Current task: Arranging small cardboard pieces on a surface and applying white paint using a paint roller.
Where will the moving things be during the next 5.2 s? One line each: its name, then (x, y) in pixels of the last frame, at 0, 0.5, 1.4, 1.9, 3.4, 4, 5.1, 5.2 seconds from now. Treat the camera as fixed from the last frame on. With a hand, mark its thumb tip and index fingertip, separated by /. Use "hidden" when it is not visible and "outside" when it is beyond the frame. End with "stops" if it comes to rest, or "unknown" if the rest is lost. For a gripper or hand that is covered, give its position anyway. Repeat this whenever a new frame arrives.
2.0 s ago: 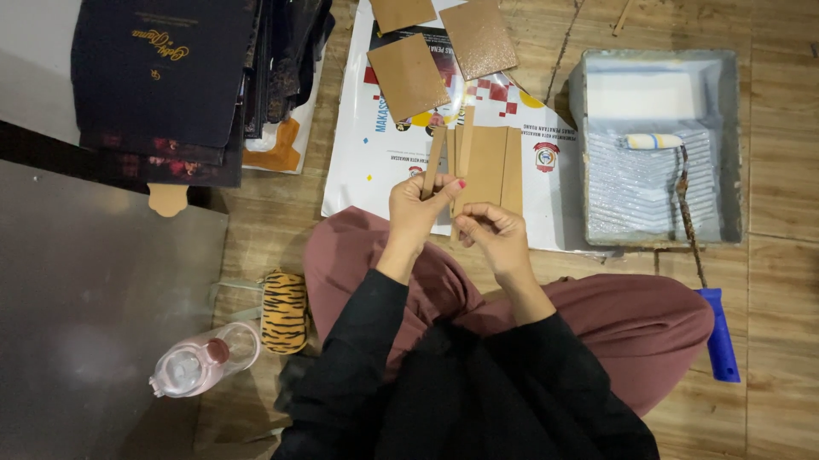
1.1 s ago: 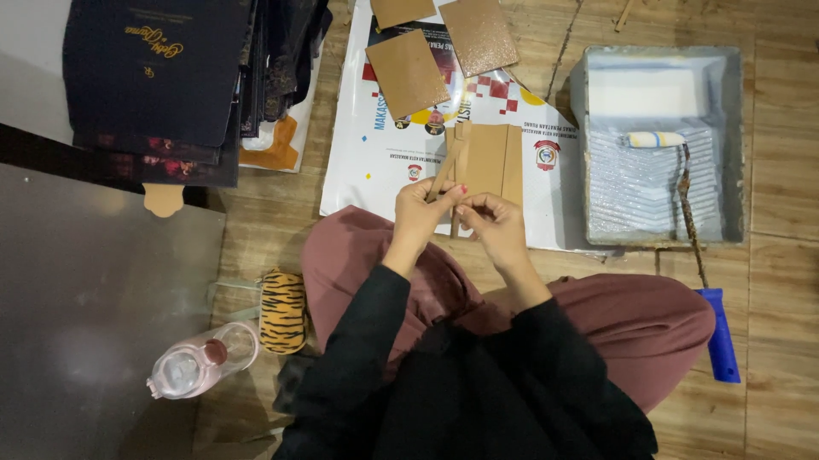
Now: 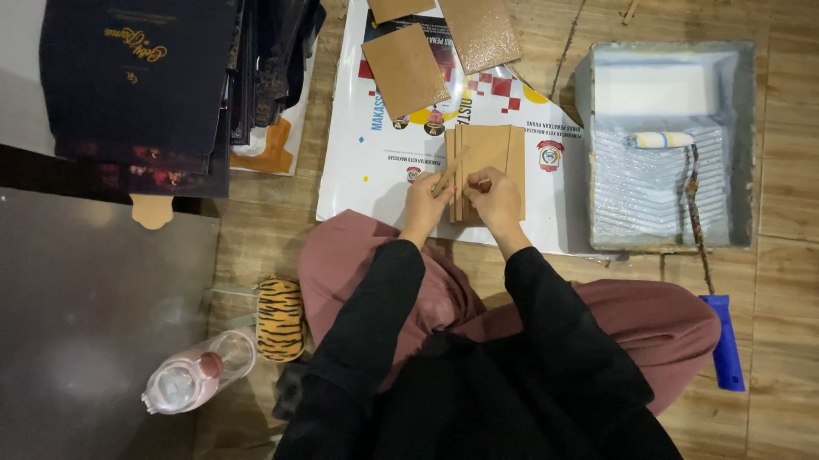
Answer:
narrow brown cardboard strip: (447, 176) (440, 179) (440, 192) (432, 183) (405, 191) (408, 191) (436, 172) (462, 173)
narrow brown cardboard strip: (447, 176) (440, 179) (440, 192) (432, 183) (405, 191) (409, 189) (414, 191) (417, 191)
left hand: (454, 190)/(449, 188) (458, 206)/(442, 177) (460, 223)/(451, 179) (456, 205)/(433, 171) (400, 185)/(406, 180) (404, 184)/(405, 174) (410, 186)/(412, 179) (413, 190)/(414, 183)
right hand: (468, 191)/(473, 182) (474, 188)/(477, 177) (468, 203)/(470, 180) (498, 187)/(501, 176) (471, 196)/(476, 190) (427, 206)/(437, 202) (441, 206)/(446, 200) (466, 196)/(468, 185)

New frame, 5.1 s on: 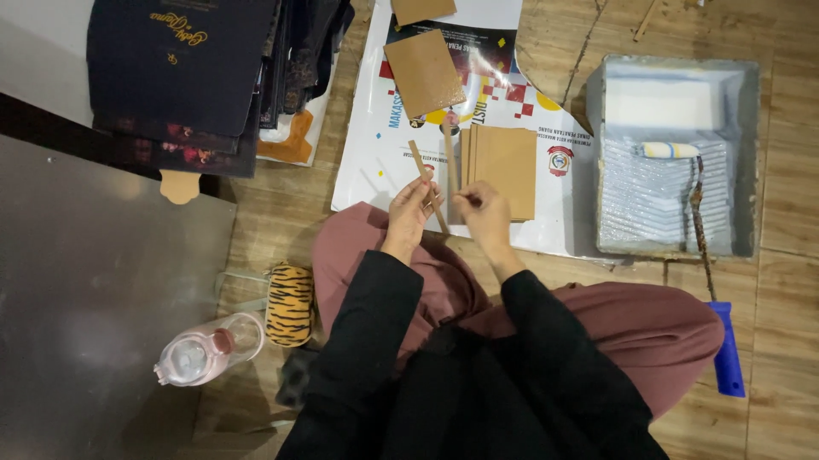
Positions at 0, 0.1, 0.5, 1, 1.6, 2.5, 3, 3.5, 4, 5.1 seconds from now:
narrow brown cardboard strip: (452, 167) (477, 170) (491, 170) (482, 170) (483, 170) (488, 164) stops
narrow brown cardboard strip: (429, 187) (432, 188) (437, 193) (439, 194) (437, 194) (474, 172) (475, 168) (480, 166) (493, 163) (501, 168)
left hand: (425, 181)/(428, 175) (428, 186)/(429, 180) (433, 189)/(430, 186) (435, 191)/(432, 187) (434, 192)/(431, 186) (473, 174)/(468, 170) (475, 165)/(472, 166) (481, 162)/(481, 163) (492, 164)/(493, 162) (502, 170)/(499, 164)
right hand: (455, 201)/(460, 195) (479, 192)/(482, 182) (501, 195)/(504, 186) (499, 196)/(501, 182) (492, 202)/(494, 181) (472, 191)/(473, 183) (479, 186)/(479, 185) (486, 187)/(481, 188) (493, 189)/(493, 190) (495, 187)/(494, 188)

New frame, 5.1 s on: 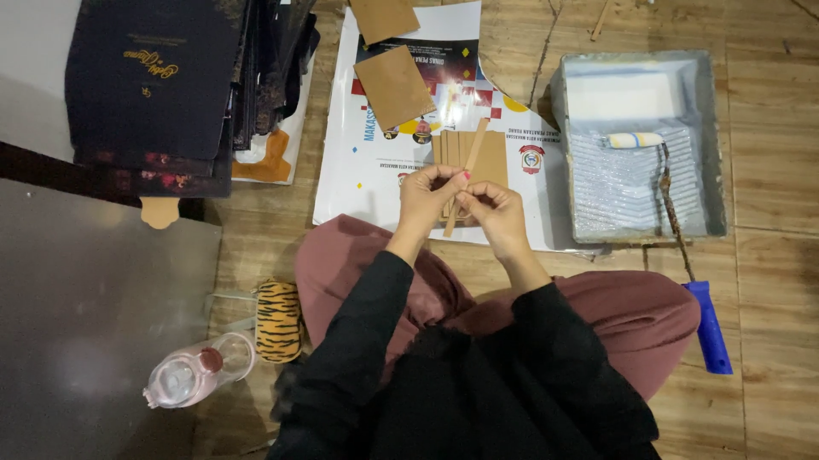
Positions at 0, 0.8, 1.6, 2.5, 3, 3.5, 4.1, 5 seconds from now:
left hand: (467, 179)/(464, 173) (457, 226)/(435, 181) (453, 225)/(437, 183) (457, 224)/(437, 179) (457, 224)/(437, 182) (457, 229)/(438, 183) (454, 225)/(442, 185) (438, 205)/(440, 179)
right hand: (462, 196)/(462, 196) (483, 188)/(488, 186) (472, 197)/(478, 187) (472, 215)/(482, 191) (470, 231)/(475, 193) (467, 232)/(475, 193) (468, 231)/(475, 193) (477, 208)/(477, 182)

